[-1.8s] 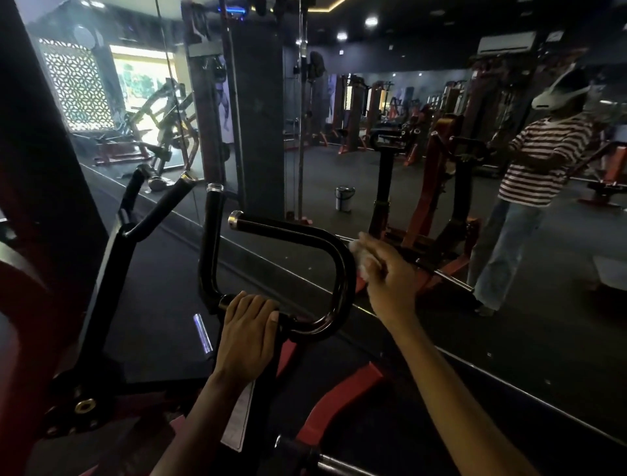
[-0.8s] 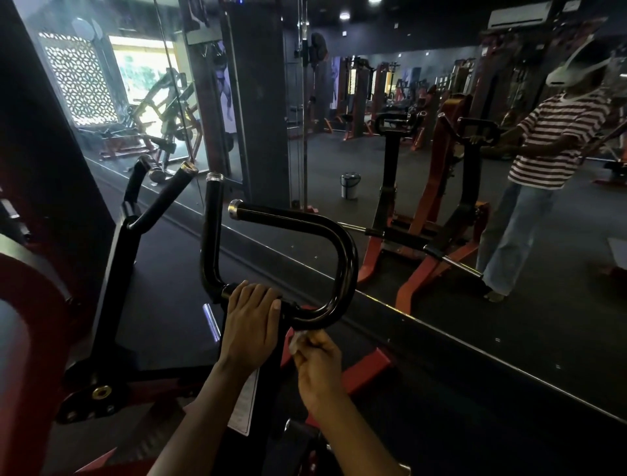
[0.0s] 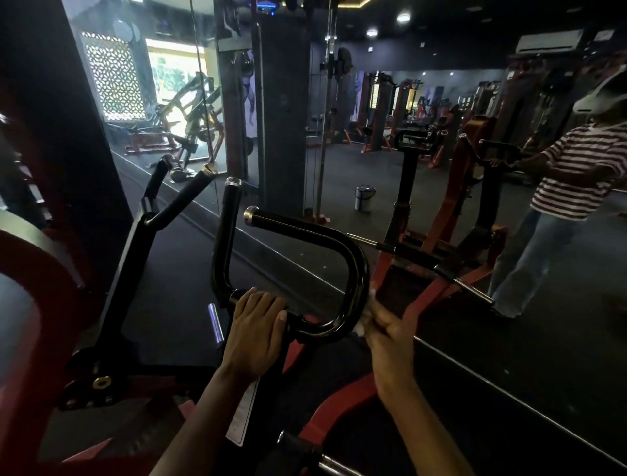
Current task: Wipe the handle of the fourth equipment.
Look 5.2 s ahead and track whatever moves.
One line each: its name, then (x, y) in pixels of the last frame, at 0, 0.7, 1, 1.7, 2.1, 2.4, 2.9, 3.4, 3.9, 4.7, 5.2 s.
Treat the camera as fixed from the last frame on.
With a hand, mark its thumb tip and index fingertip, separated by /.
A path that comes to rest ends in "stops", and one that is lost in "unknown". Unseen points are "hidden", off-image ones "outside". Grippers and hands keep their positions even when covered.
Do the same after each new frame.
small crumpled white wipe: (363, 316) (304, 362) (271, 286) (207, 258) (212, 200) (201, 257) (201, 252) hidden hidden hidden (99, 291)
left hand: (280, 308)/(288, 310) (279, 311)/(287, 305) (269, 331)/(277, 297) (277, 332)/(281, 302) (272, 327)/(277, 297) (271, 334)/(264, 297) (274, 345)/(243, 318) (260, 352)/(240, 319) (253, 352)/(225, 324) (238, 352)/(206, 336) (155, 379)/(118, 356)
right hand: (361, 313)/(356, 294) (306, 365)/(303, 351) (272, 291)/(265, 279) (211, 258)/(217, 261) (213, 195)/(210, 191) (201, 252)/(191, 255) (209, 257)/(205, 258) (216, 200)/(214, 197) (211, 304)/(205, 309) (217, 206)/(212, 201) (116, 273)/(99, 291)

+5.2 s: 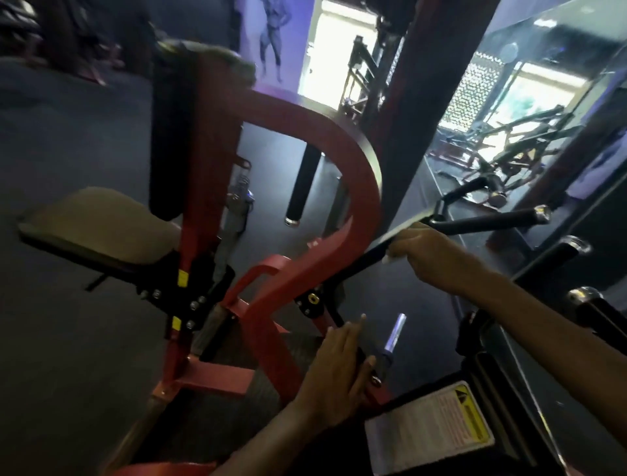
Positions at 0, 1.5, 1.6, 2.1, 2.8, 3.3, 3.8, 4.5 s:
small crumpled white wipe: (388, 257) (284, 212) (303, 170) (308, 168) (315, 166) (315, 185) (300, 217) (300, 157)
left hand: (374, 356)/(365, 313) (280, 120)/(284, 93) (280, 120)/(284, 94) unknown
right hand: (408, 254)/(388, 257) (294, 219)/(287, 202) (301, 193)/(300, 169) unknown

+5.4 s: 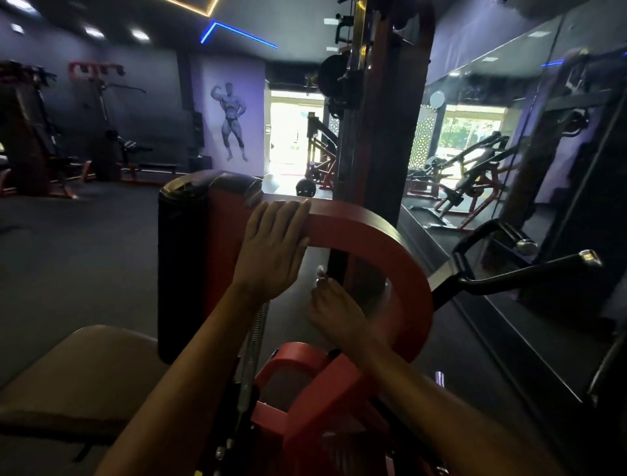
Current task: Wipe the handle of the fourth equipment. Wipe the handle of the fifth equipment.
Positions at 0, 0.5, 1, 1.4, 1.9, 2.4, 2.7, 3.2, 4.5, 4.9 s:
small crumpled white wipe: (320, 275) (318, 322) (125, 384) outside outside outside outside (110, 236) (277, 232) (310, 238)
left hand: (304, 237)/(301, 202) (291, 264)/(293, 226) outside unknown
right hand: (322, 306)/(321, 304) (321, 320)/(314, 318) (131, 381)/(128, 379) outside outside outside outside (113, 230)/(111, 233) (279, 227)/(278, 232) (308, 237)/(312, 236)

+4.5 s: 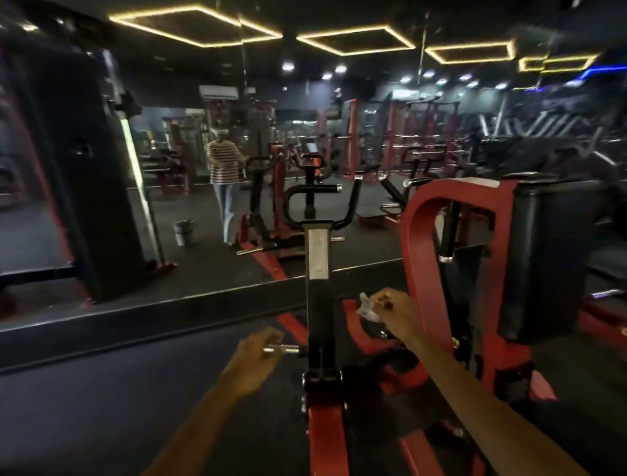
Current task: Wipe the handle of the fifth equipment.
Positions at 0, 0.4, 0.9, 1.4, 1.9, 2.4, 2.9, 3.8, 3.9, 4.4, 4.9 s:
small crumpled white wipe: (367, 308) (376, 265) (429, 203) (430, 224) (431, 244) (435, 247) (438, 249) (463, 266) (484, 285) hidden hidden
left hand: (283, 352)/(286, 342) (327, 263)/(331, 257) (405, 199)/(413, 182) (427, 194)/(442, 178) (431, 189)/(443, 178) (431, 189)/(441, 176) (429, 186)/(440, 177) (445, 239)/(461, 226) (462, 268)/(479, 256) outside unknown
right hand: (366, 298)/(371, 305) (382, 261)/(375, 260) (425, 205)/(434, 205) (433, 214)/(443, 202) (422, 249)/(427, 249) (435, 214)/(444, 207) (425, 257)/(435, 257) (470, 270)/(471, 269) (487, 289)/(487, 287) unknown

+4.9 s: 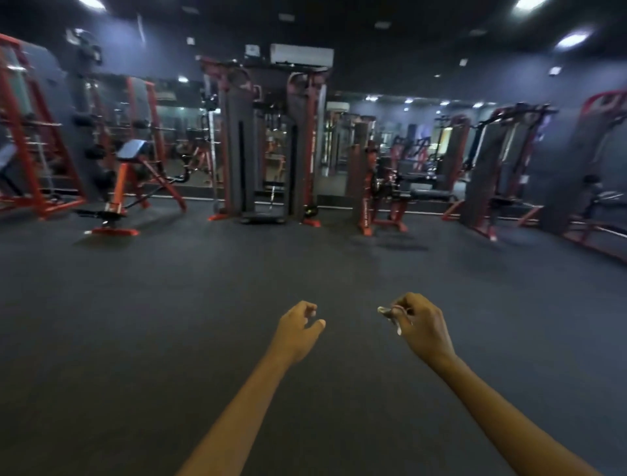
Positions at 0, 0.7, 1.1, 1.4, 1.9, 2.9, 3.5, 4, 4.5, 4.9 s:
small crumpled white wipe: (391, 317) (397, 232) (422, 211) (435, 208) (464, 200) (493, 187) (488, 182) (485, 179) (473, 177) (455, 176)
left hand: (322, 320)/(316, 308) (368, 220)/(368, 217) (401, 207)/(400, 206) (416, 203)/(416, 202) (448, 196)/(448, 195) (479, 188)/(479, 187) (477, 182)/(477, 181) (470, 176)/(469, 176) (460, 176)/(459, 176) (446, 176)/(445, 176)
right hand: (391, 309)/(397, 318) (400, 224)/(399, 226) (424, 206)/(423, 208) (436, 205)/(435, 205) (465, 197)/(465, 197) (495, 185)/(494, 185) (488, 180)/(488, 181) (485, 178)/(485, 178) (472, 176)/(473, 175) (454, 176)/(455, 175)

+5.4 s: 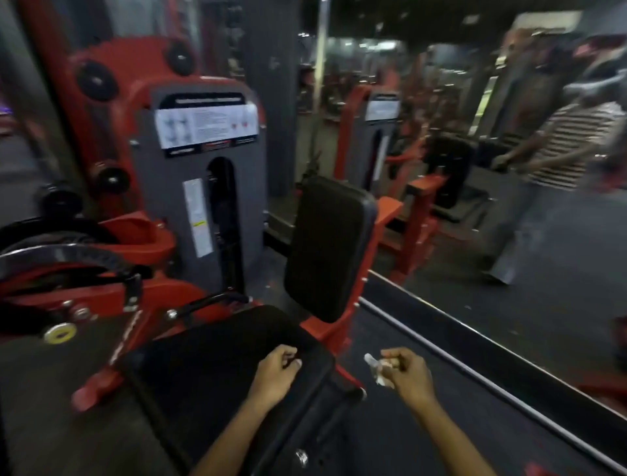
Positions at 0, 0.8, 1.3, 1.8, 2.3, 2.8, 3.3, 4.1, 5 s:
small crumpled white wipe: (379, 369) (228, 302) (178, 303) (221, 289) (184, 301) (221, 285) (182, 304) (187, 302) (181, 310)
left hand: (298, 362)/(297, 352) (183, 315)/(173, 305) (183, 323)/(170, 308) stops
right hand: (374, 365)/(381, 358) (233, 299)/(226, 299) (185, 304)/(179, 305) (231, 295)/(222, 291) (187, 303)/(182, 305) (227, 284)/(219, 284) (184, 301)/(179, 307) (192, 300)/(190, 305) (187, 311)/(186, 312)

